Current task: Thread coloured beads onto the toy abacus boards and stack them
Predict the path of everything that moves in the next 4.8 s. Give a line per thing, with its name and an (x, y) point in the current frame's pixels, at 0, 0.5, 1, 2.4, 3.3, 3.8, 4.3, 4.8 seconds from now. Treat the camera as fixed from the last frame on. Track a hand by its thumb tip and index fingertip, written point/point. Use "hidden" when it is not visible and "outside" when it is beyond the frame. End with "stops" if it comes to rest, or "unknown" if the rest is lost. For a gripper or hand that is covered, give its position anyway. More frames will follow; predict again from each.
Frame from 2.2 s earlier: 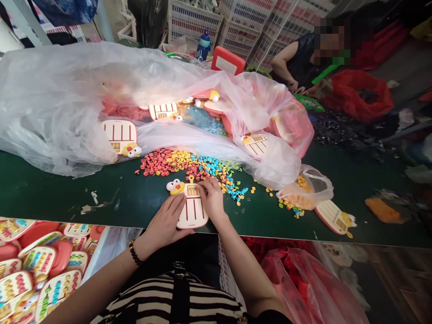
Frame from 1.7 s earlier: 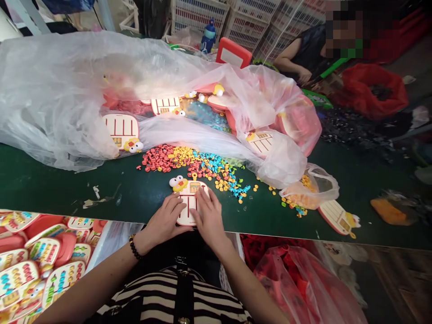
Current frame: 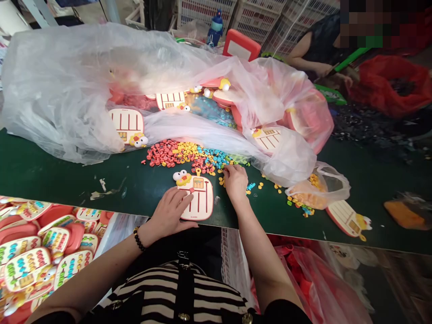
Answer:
left hand: (198, 224)/(196, 197) (200, 219)/(192, 189) (194, 218)/(192, 194) (195, 221)/(190, 194) (196, 218)/(194, 190) (193, 218)/(200, 197) (198, 220)/(197, 196) (194, 220)/(195, 204)
right hand: (226, 168)/(222, 168) (205, 193)/(198, 183) (209, 177)/(202, 169) (214, 170)/(211, 169) (227, 177)/(223, 174) (206, 181)/(202, 179) (200, 201)/(194, 190) (198, 200)/(192, 189)

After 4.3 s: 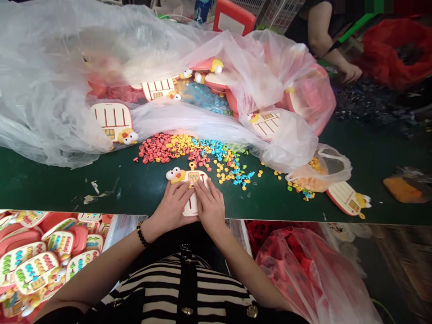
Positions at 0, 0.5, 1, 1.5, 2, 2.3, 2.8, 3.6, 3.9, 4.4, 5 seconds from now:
left hand: (198, 214)/(195, 190) (194, 215)/(194, 198) (196, 216)/(195, 189) (196, 213)/(195, 192) (196, 212)/(195, 191) (196, 212)/(193, 189) (197, 212)/(188, 180) (195, 211)/(195, 188) (195, 211)/(195, 188) (194, 210)/(195, 188) (194, 210)/(192, 183)
right hand: (198, 195)/(192, 184) (197, 194)/(189, 183) (231, 169)/(224, 167) (227, 164)/(224, 162) (203, 174)/(199, 168) (203, 177)/(199, 172) (192, 191)/(183, 180) (232, 161)/(229, 159) (219, 163)/(215, 162) (204, 171)/(200, 166) (200, 193)/(196, 178)

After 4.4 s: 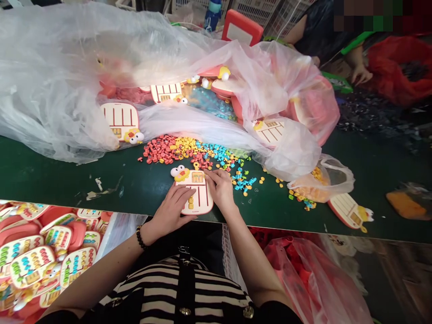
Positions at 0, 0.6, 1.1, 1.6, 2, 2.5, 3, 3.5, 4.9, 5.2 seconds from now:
small blue bead: hidden hidden hidden hidden (217, 162) (202, 185) (197, 206) stops
right hand: (207, 174)/(202, 169) (202, 195)/(199, 180) (194, 186)/(188, 173) (224, 163)/(220, 160) (219, 162)/(215, 160) (204, 184)/(197, 184) (218, 160)/(218, 159) (205, 179)/(198, 178) (209, 167)/(209, 163) (203, 168)/(200, 169)

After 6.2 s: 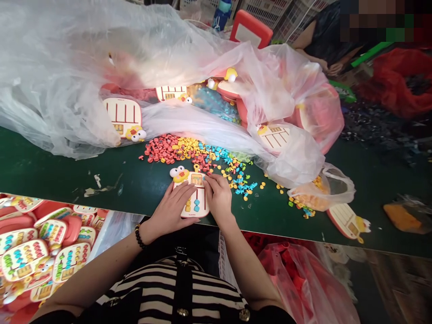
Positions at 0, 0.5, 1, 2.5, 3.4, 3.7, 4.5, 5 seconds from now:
right hand: (206, 180)/(201, 179) (206, 195)/(200, 189) (198, 186)/(196, 181) (204, 174)/(199, 174) (220, 193)/(220, 186) (223, 189)/(222, 185) (223, 187)/(221, 183) (222, 187)/(226, 178)

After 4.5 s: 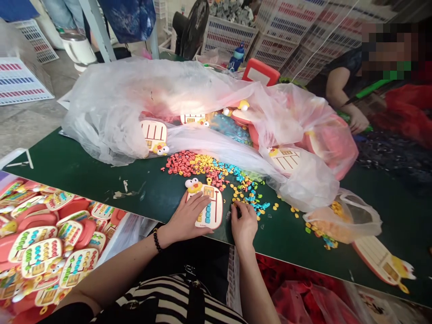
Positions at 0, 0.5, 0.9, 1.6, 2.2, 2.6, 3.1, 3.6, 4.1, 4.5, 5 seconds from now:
right hand: (234, 204)/(232, 201) (234, 204)/(237, 196) (255, 209)/(263, 203) (249, 190)/(248, 189) (244, 190)/(240, 186) (252, 184)/(250, 180) (235, 187)/(235, 186) (222, 192)/(219, 192) (240, 196)/(235, 195) (252, 195)/(248, 194) (216, 192)/(210, 190)

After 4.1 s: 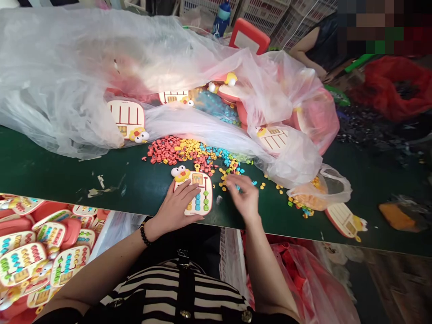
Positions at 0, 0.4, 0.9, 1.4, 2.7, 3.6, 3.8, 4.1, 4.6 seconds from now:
right hand: (230, 180)/(226, 178) (242, 177)/(239, 175) (206, 178)/(200, 176) (230, 186)/(222, 182) (215, 181)/(214, 177) (208, 176)/(203, 174) (206, 176)/(204, 176) (204, 180)/(208, 174) (216, 170)/(215, 165)

